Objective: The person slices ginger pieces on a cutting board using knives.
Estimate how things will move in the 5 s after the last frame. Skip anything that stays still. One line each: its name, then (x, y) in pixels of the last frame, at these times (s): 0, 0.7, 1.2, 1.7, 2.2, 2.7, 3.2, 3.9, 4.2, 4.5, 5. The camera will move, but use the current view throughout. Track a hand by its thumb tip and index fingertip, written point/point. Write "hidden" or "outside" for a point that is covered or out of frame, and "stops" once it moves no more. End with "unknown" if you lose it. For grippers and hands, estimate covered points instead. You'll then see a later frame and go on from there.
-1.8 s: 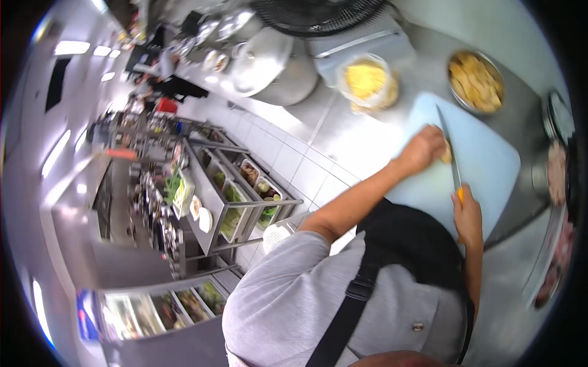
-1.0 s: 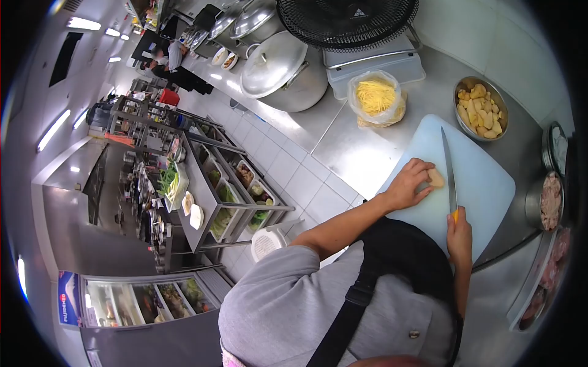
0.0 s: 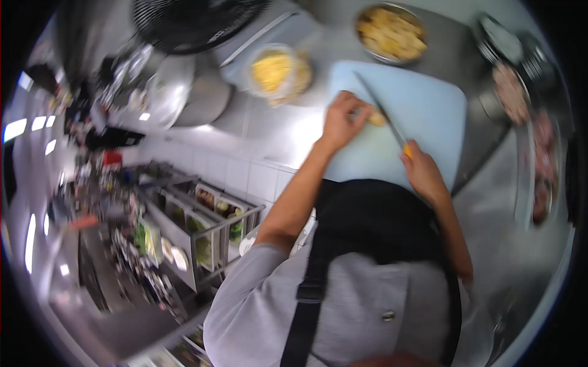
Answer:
yellow-handled knife: (387, 117) (395, 124) (402, 136) (403, 139) (396, 129) (403, 140) (395, 129) (395, 131) (400, 135) (400, 140) (397, 130)
left hand: (368, 114)/(364, 107) (377, 118)/(375, 113) stops
right hand: (403, 155)/(407, 148) (411, 159)/(416, 155) (421, 176)/(423, 165) (421, 183)/(425, 167) (414, 168)/(419, 162) (422, 184)/(426, 170) (413, 170)/(417, 160) (414, 173)/(416, 164) (419, 177)/(422, 166) (421, 187)/(424, 171) (418, 172)/(421, 162)

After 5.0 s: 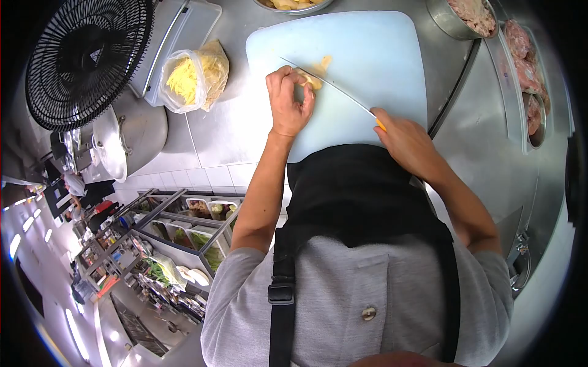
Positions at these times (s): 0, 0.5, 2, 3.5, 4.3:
yellow-handled knife: (338, 89) (345, 95) (331, 91) (325, 86) (316, 78)
right hand: (378, 130)/(379, 117) (384, 138)/(383, 122) (375, 131)/(374, 118) (368, 124)/(365, 108) (354, 113)/(354, 99)

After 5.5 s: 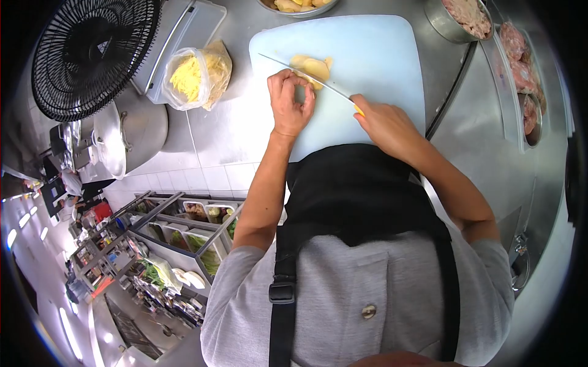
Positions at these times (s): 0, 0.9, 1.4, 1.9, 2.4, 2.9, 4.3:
right hand: (357, 117)/(361, 107) (351, 109)/(351, 97) (369, 128)/(368, 113) (344, 108)/(345, 97) (349, 114)/(350, 102) (367, 129)/(366, 114) (366, 127)/(368, 113)

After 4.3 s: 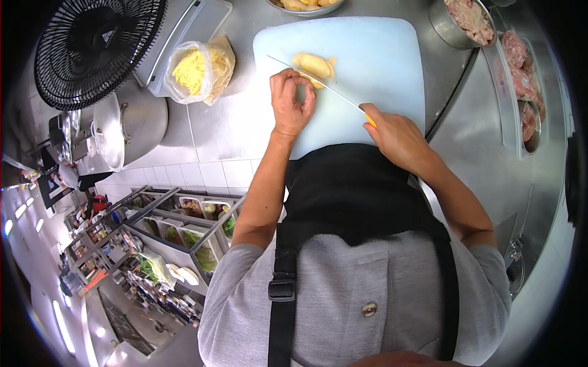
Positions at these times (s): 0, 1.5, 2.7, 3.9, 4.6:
right hand: (367, 127)/(369, 113) (353, 111)/(356, 103) (356, 112)/(360, 103) (373, 129)/(378, 123) (356, 118)/(360, 112)

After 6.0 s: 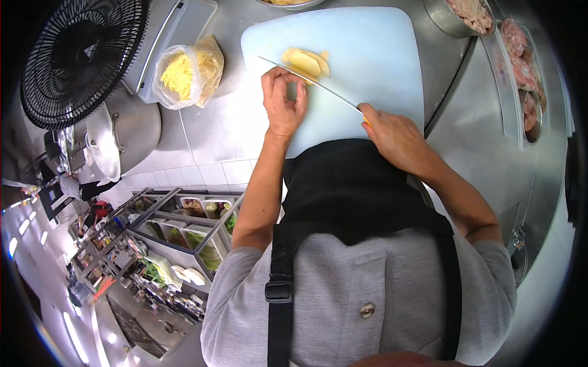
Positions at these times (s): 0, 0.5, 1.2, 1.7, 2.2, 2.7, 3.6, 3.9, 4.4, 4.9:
yellow-handled knife: (320, 85) (313, 81) (305, 74) (317, 83) (316, 82) (307, 75) (316, 81) (318, 83) (311, 79) (306, 76)
right hand: (366, 124)/(372, 118) (358, 120)/(362, 113) (343, 107)/(347, 99) (362, 124)/(364, 111) (361, 121)/(366, 113) (345, 108)/(350, 100) (361, 120)/(364, 109) (363, 121)/(366, 110) (356, 115)/(361, 108) (346, 109)/(351, 102)

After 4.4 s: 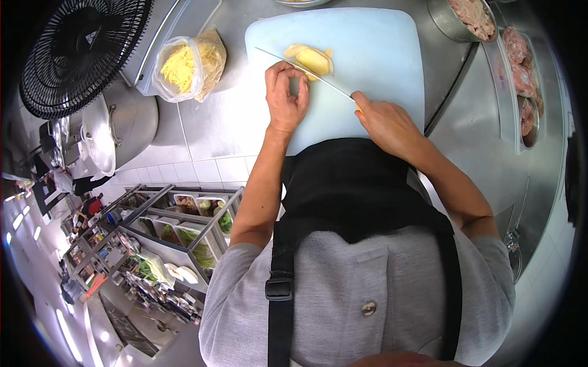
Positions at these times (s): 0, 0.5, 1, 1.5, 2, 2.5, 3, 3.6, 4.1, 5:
yellow-handled knife: (316, 76) (310, 73) (333, 91) (332, 92) (317, 76) (311, 71) (315, 73) (326, 81) stops
right hand: (359, 113)/(364, 106) (349, 108)/(354, 101) (323, 66)/(321, 52) (354, 100)/(353, 84) (358, 110)/(354, 95) (354, 108)/(351, 92) (360, 111)/(363, 102) (373, 125)/(373, 112) (371, 127)/(375, 118) (369, 118)/(373, 112)

